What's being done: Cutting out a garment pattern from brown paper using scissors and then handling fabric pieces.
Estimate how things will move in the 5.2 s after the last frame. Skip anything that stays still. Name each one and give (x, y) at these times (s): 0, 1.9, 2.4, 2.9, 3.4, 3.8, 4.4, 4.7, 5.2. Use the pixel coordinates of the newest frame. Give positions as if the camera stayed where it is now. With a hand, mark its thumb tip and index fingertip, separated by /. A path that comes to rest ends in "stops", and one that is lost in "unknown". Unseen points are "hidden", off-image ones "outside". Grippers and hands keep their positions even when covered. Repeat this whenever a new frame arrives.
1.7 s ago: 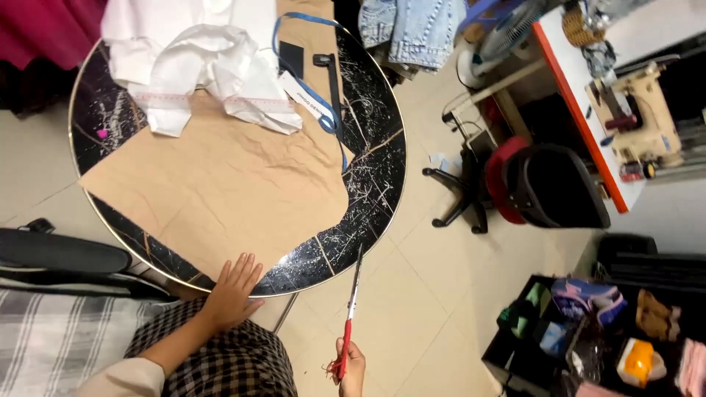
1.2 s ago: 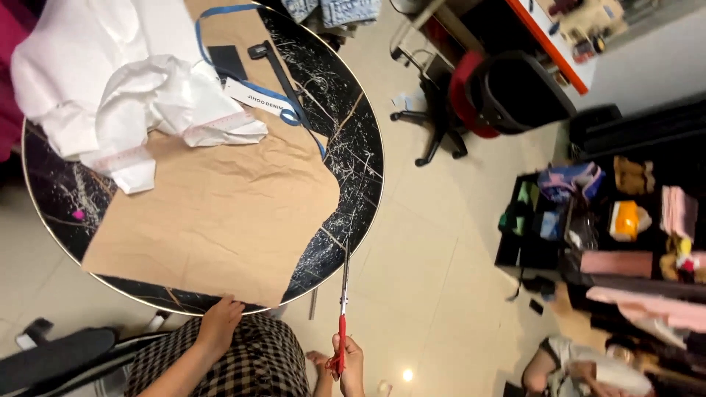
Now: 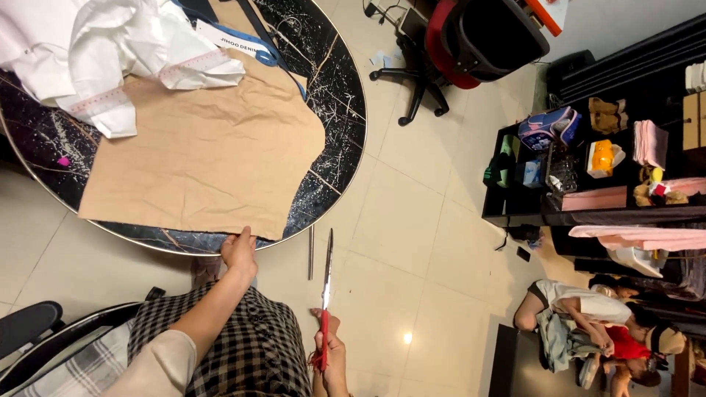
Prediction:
red-handled scissors: (325, 305) hidden hidden hidden (273, 286) (275, 277) (273, 264) (272, 265) (272, 255)
left hand: (248, 226)/(243, 236) (278, 241)/(271, 250) (278, 240)/(271, 251) (278, 242)/(269, 254) (280, 241)/(267, 255) (280, 241)/(267, 254) (276, 241)/(265, 250) (276, 242)/(266, 249) (275, 241)/(271, 247)

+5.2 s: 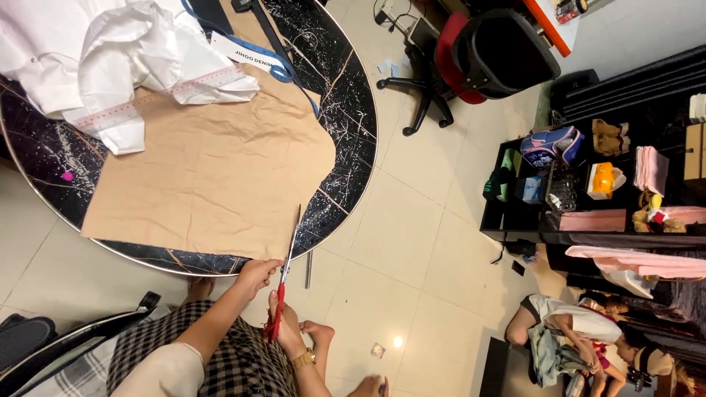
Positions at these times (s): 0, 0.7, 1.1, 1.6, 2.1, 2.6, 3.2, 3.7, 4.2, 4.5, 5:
red-handled scissors: (282, 280) (284, 272) (285, 270) (286, 261) (286, 254) (286, 254) (291, 242) (292, 235) (291, 233) (293, 223) (294, 219)
right hand: (272, 290)/(270, 318) (274, 281)/(271, 307) (272, 279)/(274, 307) (275, 268)/(273, 294) (276, 260)/(271, 289) (275, 260)/(275, 288) (277, 249)/(275, 276) (281, 239)/(277, 267) (279, 238)/(277, 269) (282, 227)/(281, 255) (283, 223)/(283, 251)

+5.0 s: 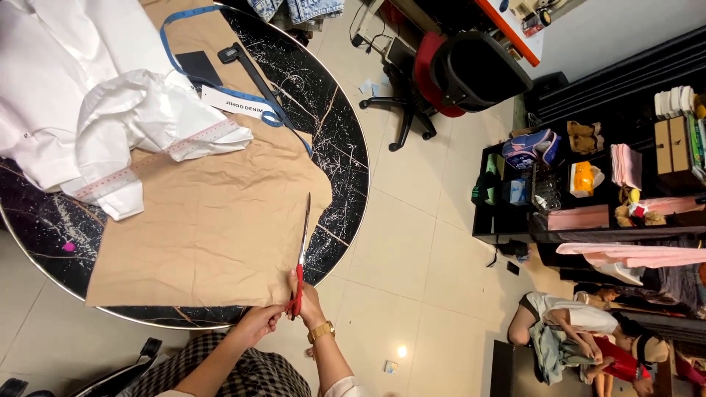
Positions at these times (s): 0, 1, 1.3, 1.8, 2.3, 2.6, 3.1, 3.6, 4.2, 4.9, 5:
red-handled scissors: (300, 262) (301, 251) (302, 246) (302, 242) (305, 243) (335, 265) (373, 278) (384, 286) (357, 255) (354, 222) (350, 223)
left hand: (287, 307)/(282, 313) (288, 307)/(278, 314) (288, 308)/(279, 314) (288, 308)/(277, 315) (287, 308)/(277, 315) (289, 308)/(281, 314) (279, 314)/(277, 327) (269, 319)/(274, 332) (304, 257)/(275, 241) stops
right hand: (290, 268)/(292, 295) (288, 255)/(296, 285) (292, 250)/(294, 282) (292, 244)/(295, 274) (300, 248)/(297, 277) (334, 269)/(330, 300) (380, 288)/(383, 310) (392, 292)/(399, 310) (365, 263)/(378, 275) (366, 234)/(373, 238) (363, 236)/(370, 238)

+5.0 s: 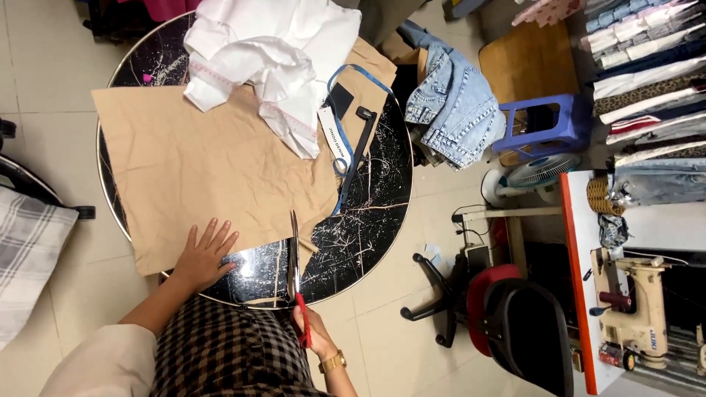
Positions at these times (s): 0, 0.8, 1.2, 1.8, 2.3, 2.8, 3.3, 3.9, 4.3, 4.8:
red-handled scissors: (298, 289) (292, 285) (292, 286) (293, 279) (293, 274) (293, 275) (295, 273) (310, 280) (311, 281) (331, 268)
left hand: (236, 266)/(237, 234) (238, 265)/(237, 231) (238, 265)/(238, 231) (237, 266)/(238, 232) (238, 266)/(238, 232) (238, 266)/(238, 232) (237, 265)/(237, 232) (236, 263)/(234, 229) (238, 266)/(231, 230) (277, 251)/(278, 253)
right hand: (293, 310)/(295, 322) (284, 303)/(292, 321) (282, 304)/(293, 323) (285, 298)/(293, 313) (283, 291)/(292, 308) (281, 291)/(292, 311) (288, 291)/(295, 307) (313, 296)/(315, 313) (314, 295)/(308, 308) (343, 278)/(333, 274)

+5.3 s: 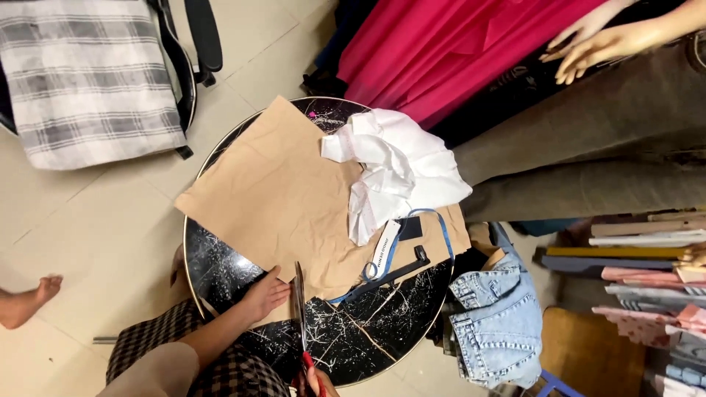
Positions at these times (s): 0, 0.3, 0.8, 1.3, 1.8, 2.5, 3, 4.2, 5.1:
red-handled scissors: (306, 347) (312, 349) (319, 330) (331, 316) (337, 306) (339, 303) (338, 302) (329, 298) (321, 302)
left hand: (281, 267)/(282, 280) (288, 269)/(279, 272) (289, 273)/(273, 275) (289, 274)/(286, 276) (290, 277)/(285, 280) (289, 278)/(283, 282) (289, 279)/(285, 281) (289, 279)/(284, 282) (273, 281)/(271, 268)
right hand: (310, 364)/(296, 382) (314, 364)/(304, 387) (324, 351)/(318, 366) (337, 337)/(338, 344) (342, 329)/(347, 332) (340, 323)/(357, 328) (340, 324)/(352, 329) (329, 317)/(342, 323) (321, 322)/(333, 330)

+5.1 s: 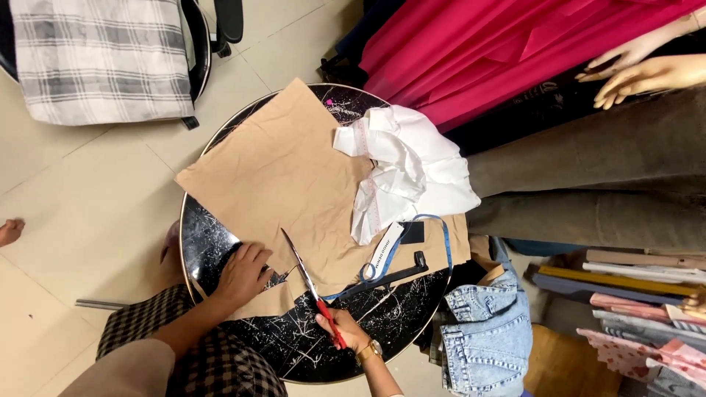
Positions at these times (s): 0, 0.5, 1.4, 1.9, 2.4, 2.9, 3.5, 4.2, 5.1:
red-handled scissors: (317, 298) (312, 297) (293, 305) (290, 303) (287, 303) (283, 304) (280, 296) (272, 289) (266, 279)
left hand: (271, 270)/(269, 257) (262, 273)/(266, 257) (256, 274)/(264, 257) (256, 276)/(264, 259) (257, 276)/(266, 258) (257, 277)/(267, 258) (258, 276)/(267, 257) (256, 278)/(262, 260) (245, 245)/(259, 235)
right hand: (314, 319)/(325, 328) (308, 317)/(319, 329) (286, 326)/(293, 342) (282, 324)/(288, 340) (278, 323)/(283, 340) (271, 323)/(277, 341) (272, 313)/(266, 314) (258, 306)/(258, 325) (252, 292)/(247, 308)

